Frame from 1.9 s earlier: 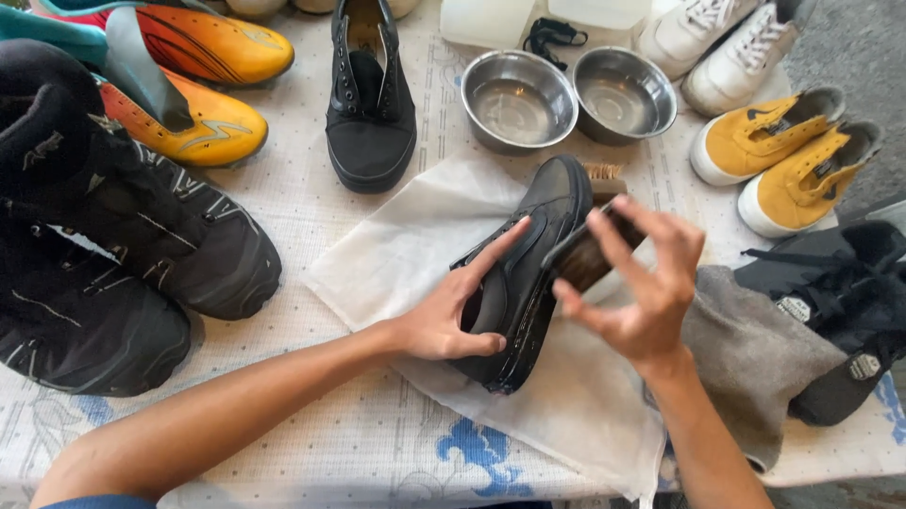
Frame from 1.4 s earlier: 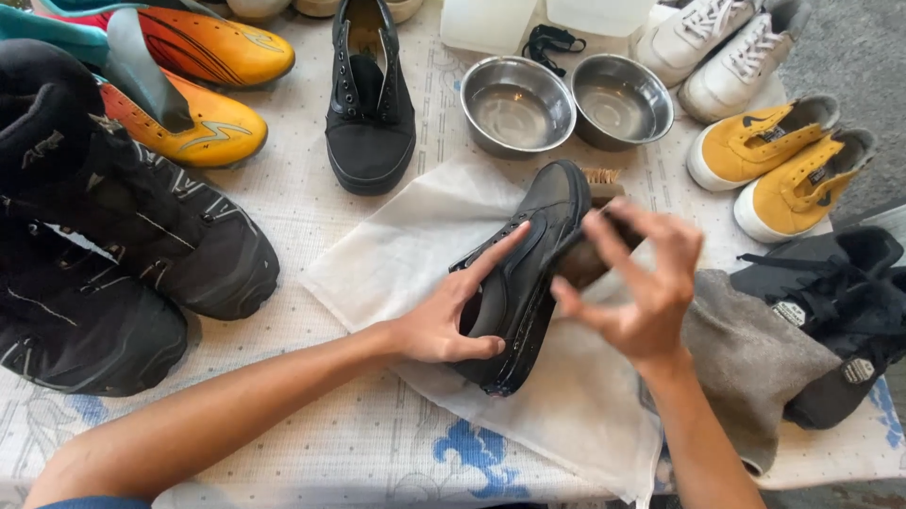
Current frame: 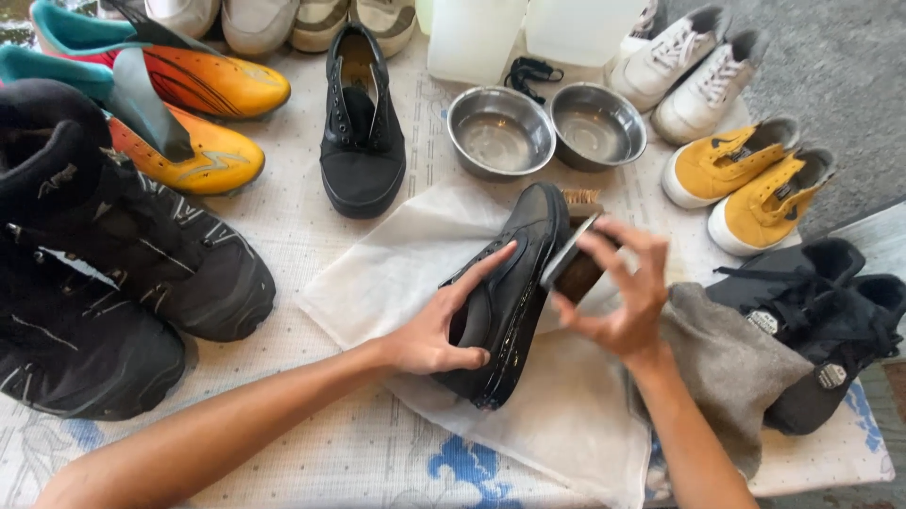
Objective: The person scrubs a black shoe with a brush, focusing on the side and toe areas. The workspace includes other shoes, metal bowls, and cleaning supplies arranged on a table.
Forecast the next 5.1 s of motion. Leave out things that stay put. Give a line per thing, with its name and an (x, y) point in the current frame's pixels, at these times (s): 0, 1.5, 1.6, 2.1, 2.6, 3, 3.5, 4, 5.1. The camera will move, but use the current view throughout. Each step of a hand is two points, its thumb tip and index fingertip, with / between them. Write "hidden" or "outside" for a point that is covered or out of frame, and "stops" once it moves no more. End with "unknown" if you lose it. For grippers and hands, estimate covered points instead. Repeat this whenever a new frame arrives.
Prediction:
dark wooden scrub brush with white bristles: (580, 262) (592, 248) (597, 231) (574, 255) (559, 283) (570, 265) (544, 303) (560, 289) (550, 316)
right hand: (546, 300)/(580, 239) (553, 281)/(578, 222) (559, 259)/(591, 205) (545, 287)/(556, 227) (544, 332)/(544, 265) (541, 306)/(552, 238) (524, 352)/(527, 283) (529, 327)/(549, 263) (526, 364)/(534, 298)

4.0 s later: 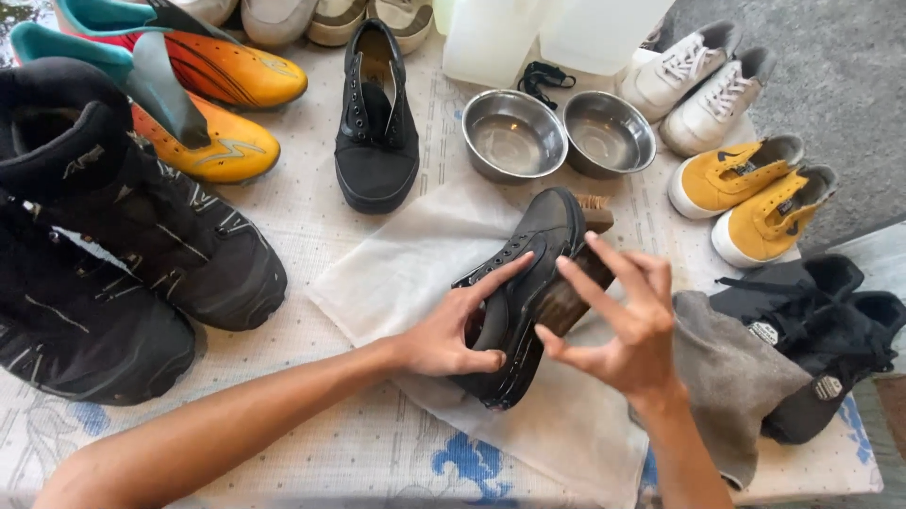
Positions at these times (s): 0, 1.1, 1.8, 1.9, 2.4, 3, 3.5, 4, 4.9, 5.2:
dark wooden scrub brush with white bristles: (572, 291) (560, 318) (593, 269) (606, 249) (603, 257) (617, 243) (618, 234) (611, 248) (565, 293) (546, 327)
left hand: (507, 359)/(533, 254) (504, 352)/(534, 244) (503, 360)/(533, 254) (501, 360)/(531, 255) (502, 361)/(532, 256) (502, 360)/(534, 253) (502, 356)/(536, 250) (501, 357)/(535, 251) (512, 300)/(522, 259) (507, 297)/(517, 256)
right hand: (540, 328)/(562, 266) (535, 364)/(546, 300) (560, 304)/(587, 247) (569, 279)/(607, 227) (568, 290)/(603, 236) (579, 272)/(619, 222) (578, 252)/(624, 208) (576, 276)/(613, 225) (534, 338)/(552, 275) (519, 374)/(528, 313)

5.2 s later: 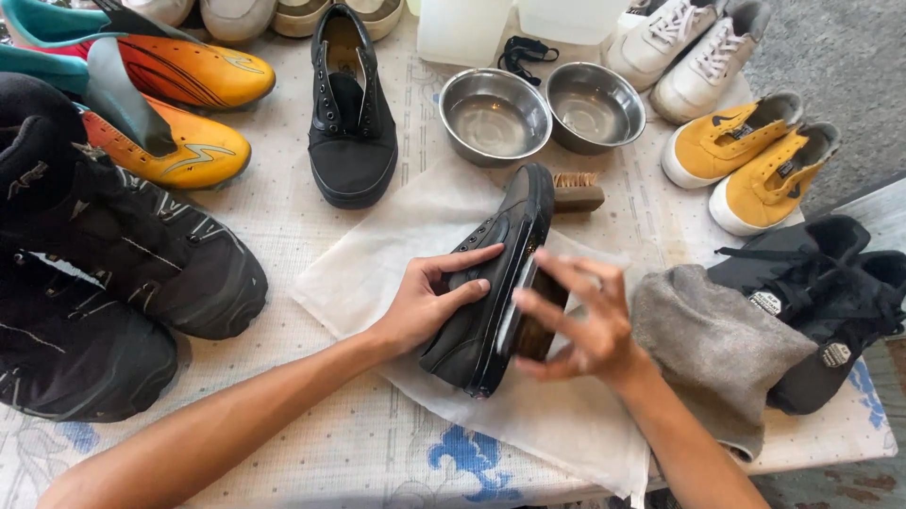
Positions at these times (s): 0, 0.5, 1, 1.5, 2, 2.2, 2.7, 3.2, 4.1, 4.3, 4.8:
dark wooden scrub brush with white bristles: (535, 312) (532, 314) (504, 388) (517, 357) (538, 302) (526, 318) (527, 331) (536, 295) (541, 300) (534, 331) (549, 281)
left hand: (492, 284)/(500, 241) (493, 286)/(499, 241) (488, 284)/(501, 246) (487, 284)/(500, 245) (490, 278)/(506, 245) (477, 262)/(505, 231) (480, 276)/(509, 238) (490, 283)/(516, 245) (487, 286)/(509, 244) stops
right hand: (511, 362)/(515, 299) (510, 363)/(510, 293) (496, 453)/(477, 378) (498, 422)/(504, 337) (508, 350)/(525, 271) (501, 357)/(511, 288) (501, 374)/(507, 299) (505, 339)/(524, 262) (512, 340)/(525, 272) (510, 382)/(514, 310) (524, 330)/(541, 256)

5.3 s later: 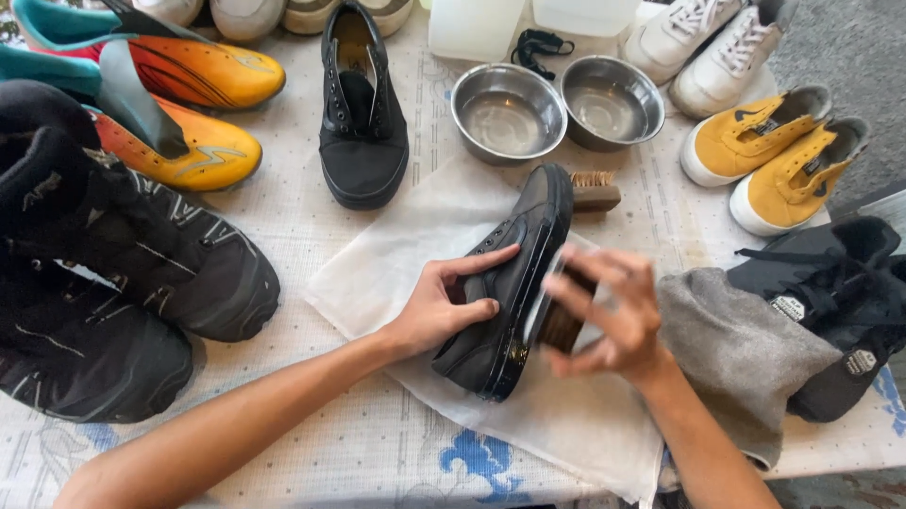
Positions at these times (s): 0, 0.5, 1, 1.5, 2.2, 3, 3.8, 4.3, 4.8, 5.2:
dark wooden scrub brush with white bristles: (561, 305) (532, 369) (548, 363) (518, 387) (554, 323) (542, 338) (555, 307) (550, 325) (523, 385) (513, 402)
right hand: (545, 361)/(549, 286) (530, 442)/(515, 347) (524, 406)/(524, 357) (492, 432)/(491, 374) (522, 381)/(532, 310) (514, 390)/(521, 320) (528, 350)/(543, 293) (516, 371)/(537, 305) (489, 441)/(499, 375) (480, 450)/(479, 397)

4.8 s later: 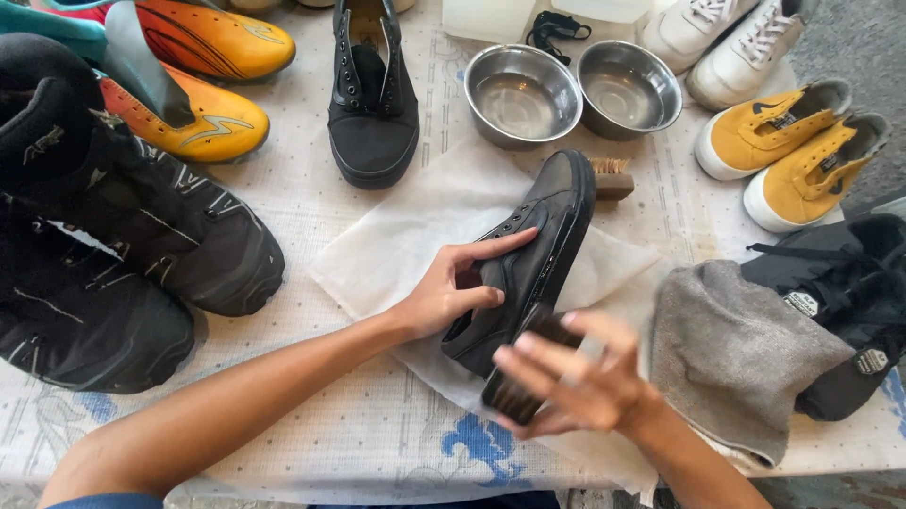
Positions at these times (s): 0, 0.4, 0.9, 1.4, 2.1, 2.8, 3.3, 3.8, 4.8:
dark wooden scrub brush with white bristles: (531, 368) (520, 383) (551, 360) (530, 369) (566, 352) (579, 316) (583, 286) (568, 298) (580, 275)
right hand: (493, 423)/(507, 357) (485, 431)/(486, 377) (502, 411)/(523, 347) (504, 414)/(499, 367) (546, 391)/(539, 352) (549, 362)/(561, 303) (550, 325)/(573, 265) (544, 358)/(555, 291) (543, 314)/(562, 261)

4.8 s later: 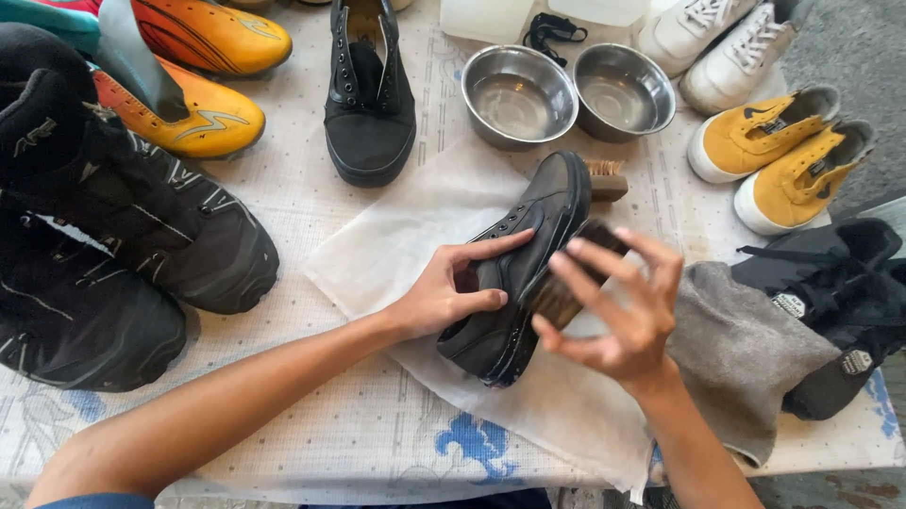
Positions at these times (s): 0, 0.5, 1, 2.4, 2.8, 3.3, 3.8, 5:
dark wooden scrub brush with white bristles: (573, 277) (589, 253) (601, 245) (617, 200) (613, 202) (616, 198) (597, 212) (623, 215)
right hand: (536, 316)/(556, 264) (549, 290)/(579, 238) (558, 278)/(589, 230) (578, 228)/(602, 183) (576, 236)/(594, 188) (581, 235)/(595, 186) (574, 256)/(581, 205) (581, 240)/(612, 191)

